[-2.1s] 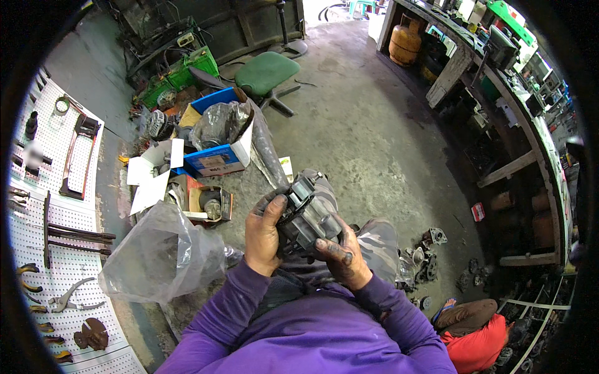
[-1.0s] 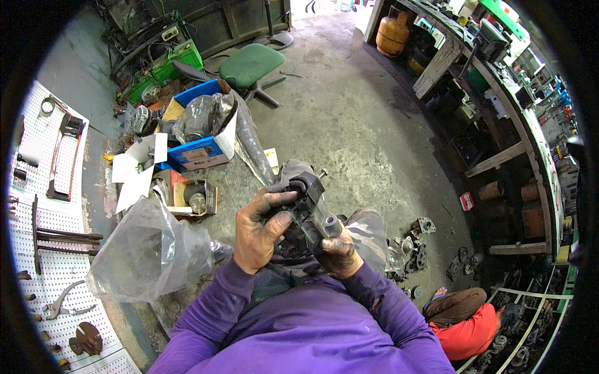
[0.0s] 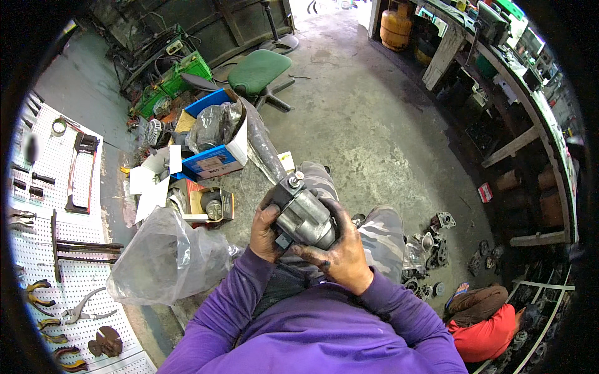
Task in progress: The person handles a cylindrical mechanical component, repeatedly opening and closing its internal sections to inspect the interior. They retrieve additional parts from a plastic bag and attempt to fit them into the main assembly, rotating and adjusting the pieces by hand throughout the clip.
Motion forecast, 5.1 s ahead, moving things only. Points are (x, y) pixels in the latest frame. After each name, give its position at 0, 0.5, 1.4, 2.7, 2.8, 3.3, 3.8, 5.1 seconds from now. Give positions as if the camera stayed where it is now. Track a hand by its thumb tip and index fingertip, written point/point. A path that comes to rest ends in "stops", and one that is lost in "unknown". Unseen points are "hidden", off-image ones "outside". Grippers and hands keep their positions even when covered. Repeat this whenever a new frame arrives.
cylindrical metal motor assembly with black end cap: (302, 216) (295, 220) (308, 220) (317, 225) (316, 227) (313, 231) (288, 229) (327, 228)
left hand: (274, 207)/(295, 183) (278, 229)/(267, 180) (286, 238)/(283, 188) (318, 257)/(309, 204) (319, 259)/(310, 208) (320, 254)/(302, 213) (286, 260)/(263, 224) (318, 250)/(313, 193)
right hand: (294, 251)/(322, 199) (296, 255)/(309, 195) (316, 244)/(325, 195) (318, 250)/(335, 204) (317, 251)/(334, 204) (316, 246)/(331, 201) (315, 250)/(319, 192) (363, 214)/(336, 206)

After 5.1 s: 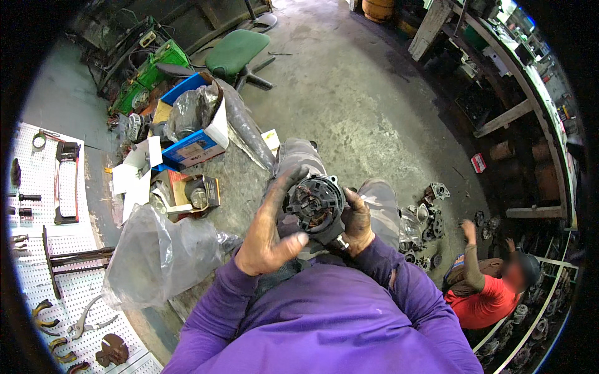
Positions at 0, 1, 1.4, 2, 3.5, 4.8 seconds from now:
cylindrical metal motor assembly with black end cap: (315, 208) (315, 215) (323, 216) (337, 210) (304, 215) (305, 205)
left hand: (306, 233)/(296, 171) (314, 228)/(302, 186) (329, 242)/(312, 191) (327, 249)/(319, 222) (286, 203)/(278, 184) (274, 200)/(277, 188)
right hand: (353, 190)/(323, 183) (339, 182)/(312, 185) (341, 183)/(315, 186) (354, 178)/(326, 177) (308, 191)/(302, 183) (321, 229)/(313, 181)

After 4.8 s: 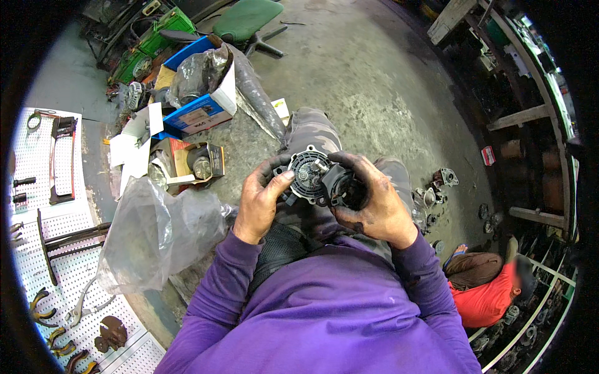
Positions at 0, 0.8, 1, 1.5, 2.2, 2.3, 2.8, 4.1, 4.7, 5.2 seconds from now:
cylindrical metal motor assembly with black end cap: (322, 180) (323, 188) (325, 185) (323, 170) (319, 169) (321, 167) (337, 172) (342, 170) (343, 163) (343, 166)
left hand: (288, 173)/(290, 159) (296, 183)/(300, 159) (296, 181)/(298, 158) (292, 161)/(297, 150) (288, 167)/(292, 153) (291, 173)/(291, 153) (313, 186)/(299, 153) (315, 171)/(310, 152) (315, 167)/(307, 143) (325, 169)/(318, 158)
right hand: (338, 208)/(334, 156) (337, 214)/(337, 154) (339, 219)/(341, 154) (384, 152)/(349, 151) (328, 201)/(322, 180) (324, 199)/(320, 179) (339, 199)/(337, 179) (345, 193)/(338, 183) (348, 189)/(351, 169) (357, 177)/(345, 161)

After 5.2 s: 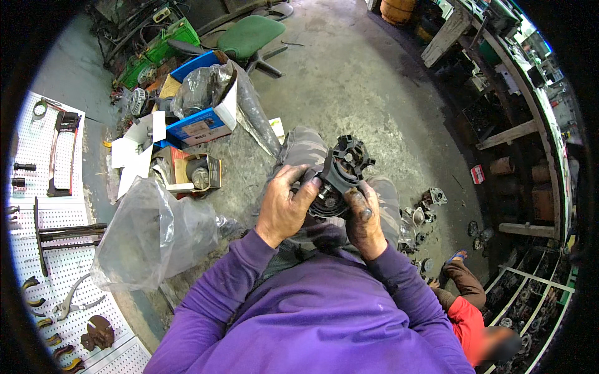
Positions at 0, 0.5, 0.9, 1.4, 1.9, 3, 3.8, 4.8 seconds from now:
cylindrical metal motor assembly with black end cap: (334, 180) (333, 178) (326, 175) (321, 176) (318, 181) (319, 177) (320, 181) (326, 177)
left hand: (318, 182)/(311, 173) (310, 181)/(307, 167) (303, 184)/(308, 168) (298, 181)/(307, 171) (300, 180)/(299, 178) (301, 190)/(303, 175) (303, 185)/(301, 174) (333, 218)/(309, 162)
right hand: (347, 191)/(336, 177) (341, 187)/(333, 177) (336, 186)/(325, 176) (332, 184)/(325, 178) (326, 189)/(323, 177) (322, 190)/(320, 173) (328, 186)/(322, 179) (342, 178)/(328, 176)

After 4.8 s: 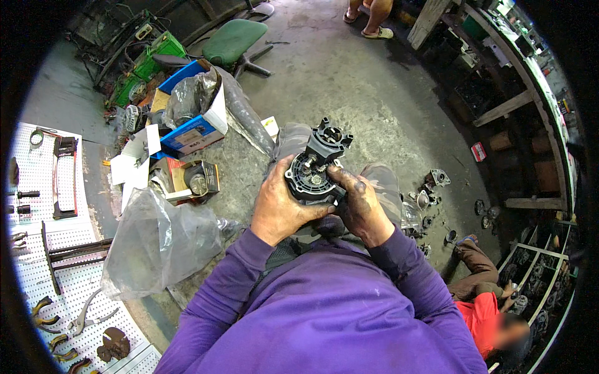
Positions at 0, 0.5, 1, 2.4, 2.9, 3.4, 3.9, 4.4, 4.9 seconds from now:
cylindrical metal motor assembly with black end cap: (316, 168) (309, 170) (315, 178) (303, 188) (305, 175) (303, 184) (307, 177) (319, 175) (301, 161)
left hand: (328, 208)/(298, 156) (319, 206)/(300, 162) (321, 209)/(301, 163) (292, 216)/(292, 161) (263, 160)/(284, 144) (270, 159)/(296, 156) (271, 154)/(294, 145) (314, 205)/(296, 143) (319, 190)/(289, 144)
right hand: (332, 167)/(318, 167) (364, 157)/(349, 153) (347, 185)/(348, 163) (315, 216)/(319, 170) (303, 200)/(323, 167) (293, 213)/(321, 167) (300, 204)/(315, 164) (335, 201)/(329, 166) (315, 190)/(317, 150)

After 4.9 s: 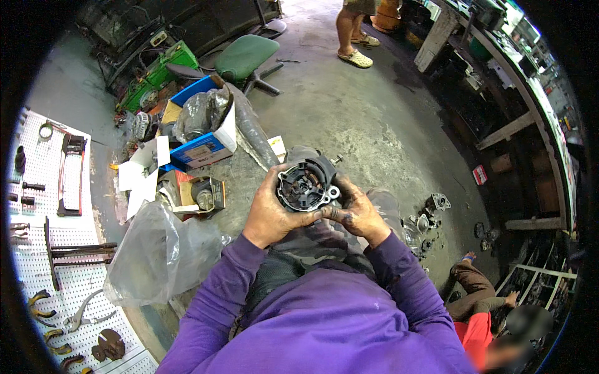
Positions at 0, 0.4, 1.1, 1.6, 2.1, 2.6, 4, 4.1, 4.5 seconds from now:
cylindrical metal motor assembly with black end cap: (307, 186) (301, 195) (326, 187) (300, 183) hidden hidden (250, 198) (245, 198) (245, 198)
left hand: (323, 216)/(297, 169) (313, 214)/(290, 175) (322, 210)/(297, 174) (300, 208)/(272, 173) unknown
right hand: (318, 214)/(323, 175) (314, 214)/(313, 188) (337, 207)/(337, 184) (308, 204)/(308, 171) (302, 184)/(302, 162) (299, 195)/(297, 176) (339, 207)/(338, 193) (342, 205)/(341, 191) (337, 190)/(336, 175)

